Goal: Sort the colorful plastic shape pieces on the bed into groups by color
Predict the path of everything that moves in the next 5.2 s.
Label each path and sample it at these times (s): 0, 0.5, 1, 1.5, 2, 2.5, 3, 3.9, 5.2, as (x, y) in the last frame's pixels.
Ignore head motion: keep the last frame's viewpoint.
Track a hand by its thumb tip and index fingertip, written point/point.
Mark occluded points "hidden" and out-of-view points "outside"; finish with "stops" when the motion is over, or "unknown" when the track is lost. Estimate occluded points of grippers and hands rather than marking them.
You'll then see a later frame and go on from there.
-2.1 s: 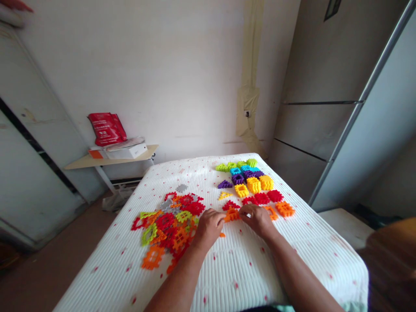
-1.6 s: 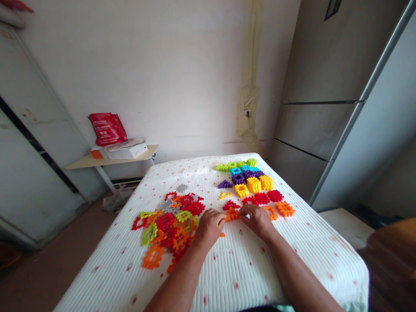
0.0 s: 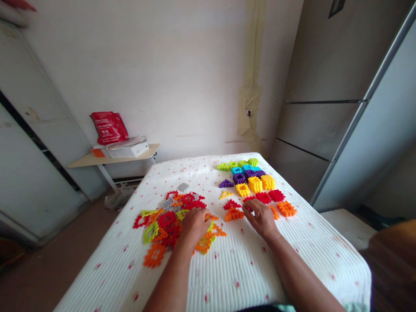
orange triangle piece: (211, 218) (221, 212) (232, 210) (233, 214) stops
left hand: (208, 221)/(210, 217) (218, 216)/(220, 199) (223, 216)/(226, 209) (223, 216)/(226, 216) (222, 217)/(226, 218) (222, 217)/(225, 218) (220, 213)/(223, 211) (208, 207)/(211, 205) (211, 209)/(215, 208)
right hand: (245, 207)/(243, 211) (235, 216)/(231, 214) (241, 210)/(240, 213) (242, 212)/(240, 215) (241, 212)/(241, 217) (241, 212)/(240, 217) (240, 212)/(238, 212) (227, 225)/(227, 232) (229, 229)/(226, 233)

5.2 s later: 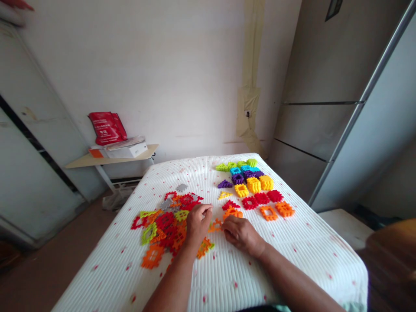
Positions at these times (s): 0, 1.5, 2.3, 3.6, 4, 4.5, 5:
orange triangle piece: (216, 225) (230, 215) stops
orange square window piece: (203, 247) hidden (202, 245) (218, 212) (216, 210) (213, 208) (233, 201)
left hand: (210, 210)/(213, 209) (222, 216)/(227, 218) (185, 200)/(186, 196) (212, 216)/(215, 210) (210, 212)/(211, 212) (209, 209)/(207, 209) (202, 204)/(203, 204)
right hand: (227, 229)/(225, 233) (241, 212)/(238, 216) (206, 259)/(209, 241) (224, 213)/(221, 206) (220, 218)/(216, 202) (217, 220)/(218, 206) (234, 209)/(236, 197)

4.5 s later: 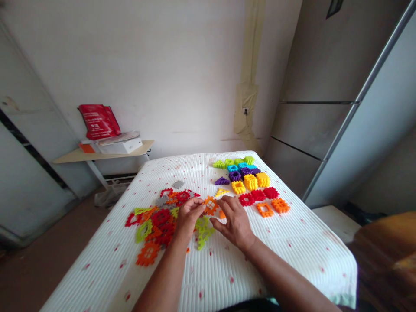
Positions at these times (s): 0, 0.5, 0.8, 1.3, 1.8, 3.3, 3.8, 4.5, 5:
orange square window piece: (211, 205) (231, 198) (285, 202) (280, 204) (278, 203) (278, 203) (278, 203) hidden hidden
green square frame piece: (203, 225) (203, 225) (203, 225) (203, 225) (201, 222) (187, 198) (191, 201) (229, 155) (227, 160)
left hand: (206, 206)/(204, 206) (199, 200)/(200, 201) (187, 197)/(188, 198) (189, 200)/(190, 201) (197, 221)/(204, 216) (191, 200)/(190, 205) (192, 200)/(191, 203) (184, 200)/(185, 201) (199, 212)/(201, 217)
right hand: (214, 217)/(215, 203) (232, 206)/(234, 193) (282, 202)/(283, 197) (278, 205)/(281, 201) (279, 202)/(283, 197) (191, 207)/(195, 196) (201, 211)/(195, 195) (232, 162)/(229, 155) (227, 162)/(228, 159)

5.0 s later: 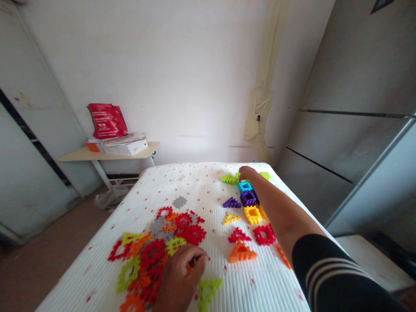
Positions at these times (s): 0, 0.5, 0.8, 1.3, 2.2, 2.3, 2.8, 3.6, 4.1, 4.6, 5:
green triangle piece: (209, 291) (212, 288) (206, 263) (199, 234) (217, 181) (224, 175) (228, 178) stops
green square window piece: (176, 245) (176, 245) (176, 245) (176, 245) (176, 245) (176, 245) (176, 245) (179, 247) (182, 230) (183, 228) (188, 229)
left hand: (204, 257)/(206, 263) (205, 305)/(207, 291) (199, 273)/(206, 255) (197, 237)/(197, 226) (188, 233)/(181, 214) (186, 235)/(180, 216) (180, 234)/(177, 220) (178, 252)/(179, 242) (183, 238)/(176, 219) (180, 235)/(180, 223) (176, 233)/(178, 224)
right hand: (239, 177)/(240, 173) (238, 178)/(239, 173) (233, 174)/(232, 165) (211, 234)/(204, 230) (223, 185)/(218, 178) (229, 178)/(226, 172) (231, 180)/(232, 174) (216, 182)/(214, 174) (194, 227)/(188, 225) (193, 229)/(187, 229) (187, 237)/(187, 228)

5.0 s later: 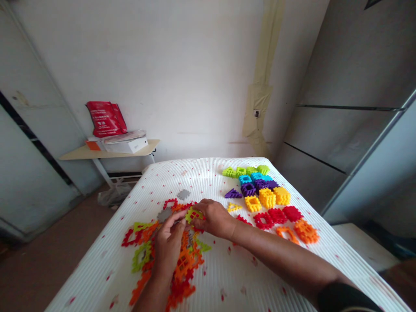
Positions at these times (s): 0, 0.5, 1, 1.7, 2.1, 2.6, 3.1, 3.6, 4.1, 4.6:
green square window piece: (194, 216) (195, 219) (201, 211) (251, 165) (250, 170) stops
green triangle piece: (203, 246) (203, 246) (203, 246) (203, 246) (203, 246) (203, 246) (203, 246) (198, 243) (221, 189) (229, 170)
left hand: (184, 219)/(184, 212) (186, 219)/(185, 212) (189, 218)/(179, 206) (179, 217)/(169, 208) (168, 218)/(165, 213) (175, 235)/(180, 233) (175, 234)/(185, 227) (161, 224)/(168, 219) (157, 222)/(163, 218) (156, 223)/(161, 218)
right hand: (194, 222)/(193, 216) (189, 231)/(192, 218) (200, 221)/(199, 205) (247, 167)/(254, 163) (247, 157)/(253, 155) (221, 210)/(219, 204) (213, 239)/(204, 241) (206, 243)/(202, 243) (233, 188)/(226, 187) (236, 167)/(233, 166)

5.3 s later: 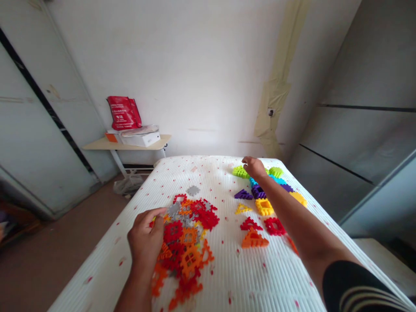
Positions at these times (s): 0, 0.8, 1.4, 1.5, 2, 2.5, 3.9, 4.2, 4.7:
lime green flat piece: hidden hidden hidden hidden hidden (201, 230) (205, 222) (208, 229) (216, 243)
red square frame piece: hidden (143, 227) (158, 226) (158, 226) (162, 226) (163, 226) (159, 224) stops
left hand: (160, 215)/(165, 211) (147, 226)/(146, 223) (165, 226)/(163, 221) (166, 227)/(165, 221) (168, 228)/(168, 221) (163, 228)/(167, 218) (154, 223)/(154, 217) stops
right hand: (247, 165)/(243, 163) (207, 247)/(200, 248) (202, 250)/(198, 246) (199, 247)/(198, 248) (200, 243)/(201, 246) (215, 223)/(215, 223) (211, 223)/(211, 217) (220, 224)/(217, 219) (227, 222)/(219, 224)

